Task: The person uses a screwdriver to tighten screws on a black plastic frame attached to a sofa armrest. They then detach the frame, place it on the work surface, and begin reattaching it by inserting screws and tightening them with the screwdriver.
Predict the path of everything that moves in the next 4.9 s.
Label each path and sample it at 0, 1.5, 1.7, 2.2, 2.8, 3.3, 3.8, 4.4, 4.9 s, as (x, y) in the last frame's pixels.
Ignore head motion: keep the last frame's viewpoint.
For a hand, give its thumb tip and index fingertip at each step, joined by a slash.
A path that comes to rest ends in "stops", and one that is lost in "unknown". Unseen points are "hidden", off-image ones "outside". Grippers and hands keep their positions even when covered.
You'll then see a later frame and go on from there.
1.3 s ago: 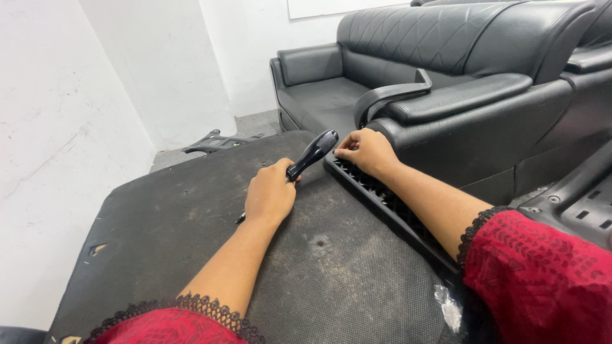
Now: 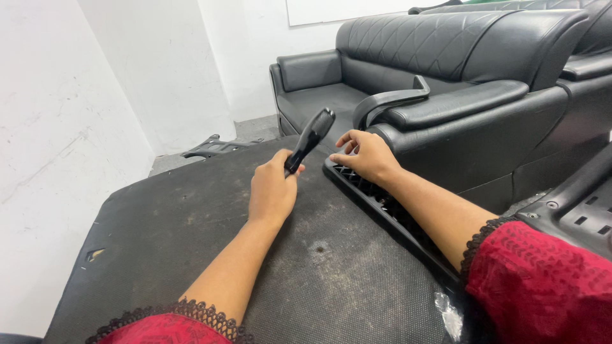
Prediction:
black-handled screwdriver: (293, 162) (346, 92) (346, 93) (342, 95) (336, 94) (324, 95) (324, 97) (331, 95) (334, 96)
left hand: (297, 167)/(297, 159) (359, 192)/(346, 173) stops
right hand: (333, 158)/(341, 148) (344, 78)/(359, 45) (345, 81)/(360, 49) (336, 85)/(349, 15) (330, 92)/(335, 18) (321, 98)/(314, 22) (315, 104)/(310, 26) (330, 99)/(335, 22) (337, 102)/(336, 25)

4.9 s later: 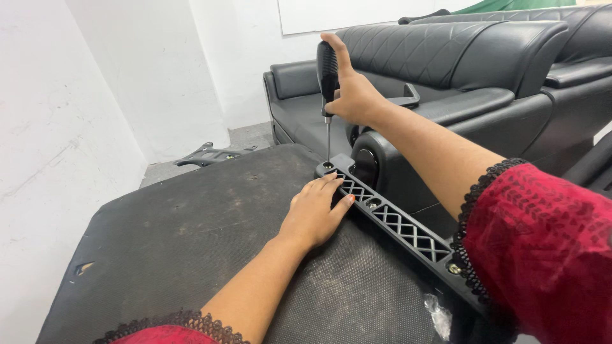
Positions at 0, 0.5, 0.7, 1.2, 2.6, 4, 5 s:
right hand: (330, 109)/(328, 34) (321, 112)/(330, 36) (322, 110)/(321, 33) (316, 107)/(313, 34) (320, 115)/(319, 41) (318, 110)/(324, 37) (317, 107)/(309, 41)

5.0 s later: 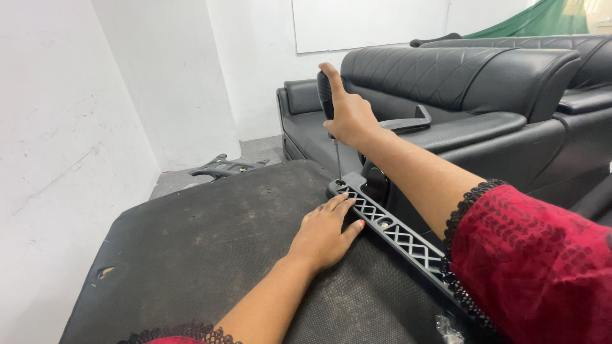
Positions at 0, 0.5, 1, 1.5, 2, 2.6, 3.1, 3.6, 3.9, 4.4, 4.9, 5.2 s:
black-handled screwdriver: (332, 127) (335, 127) (329, 126) (334, 126) (342, 124) (339, 125) (344, 124) (347, 124) (342, 124) (327, 127) (330, 127) (341, 125)
right hand: (330, 126)/(326, 63) (337, 129)/(333, 65) (329, 128)/(323, 63) (327, 129)/(329, 62) (336, 130)/(340, 60) (338, 129)/(334, 60) (343, 128)/(354, 60) (338, 129)/(354, 65) (344, 128)/(346, 60) (321, 128)/(313, 65) (321, 129)/(316, 67) (337, 119)/(338, 61)

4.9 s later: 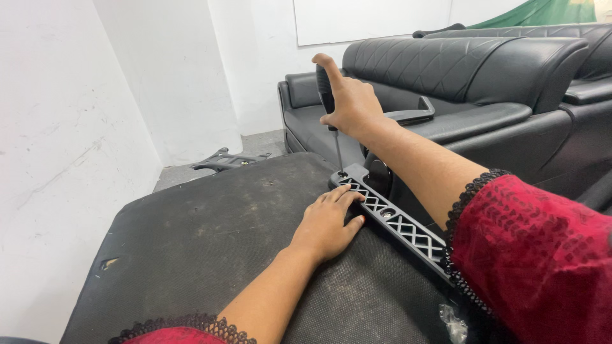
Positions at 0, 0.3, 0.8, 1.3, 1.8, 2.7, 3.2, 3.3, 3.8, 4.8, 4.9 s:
black-handled screwdriver: (332, 119) (342, 118) stops
right hand: (323, 121)/(317, 59) (338, 111)/(339, 52) (333, 115)/(354, 55) (341, 118)/(352, 55) (344, 122)/(348, 53) (337, 120)/(339, 51) (333, 119)/(345, 50) (345, 118)/(359, 52) (336, 121)/(354, 54) (345, 112)/(350, 47) (340, 115)/(346, 51)

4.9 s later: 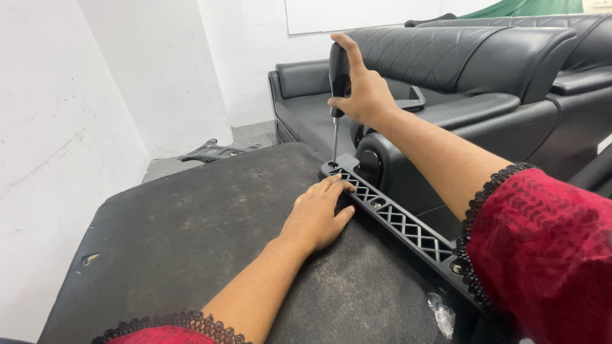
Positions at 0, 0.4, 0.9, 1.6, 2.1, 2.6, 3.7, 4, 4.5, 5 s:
black-handled screwdriver: (338, 103) (340, 103) (337, 104) (334, 106) (335, 104) (325, 106) (332, 103) (335, 103) (333, 104) (323, 105)
right hand: (332, 104)/(338, 36) (334, 104)/(344, 34) (323, 108)/(335, 39) (324, 112)/(330, 39) (325, 110)/(341, 35) (316, 113)/(319, 40) (326, 114)/(335, 32) (325, 113)/(336, 34) (325, 112)/(330, 40) (323, 106)/(310, 39)

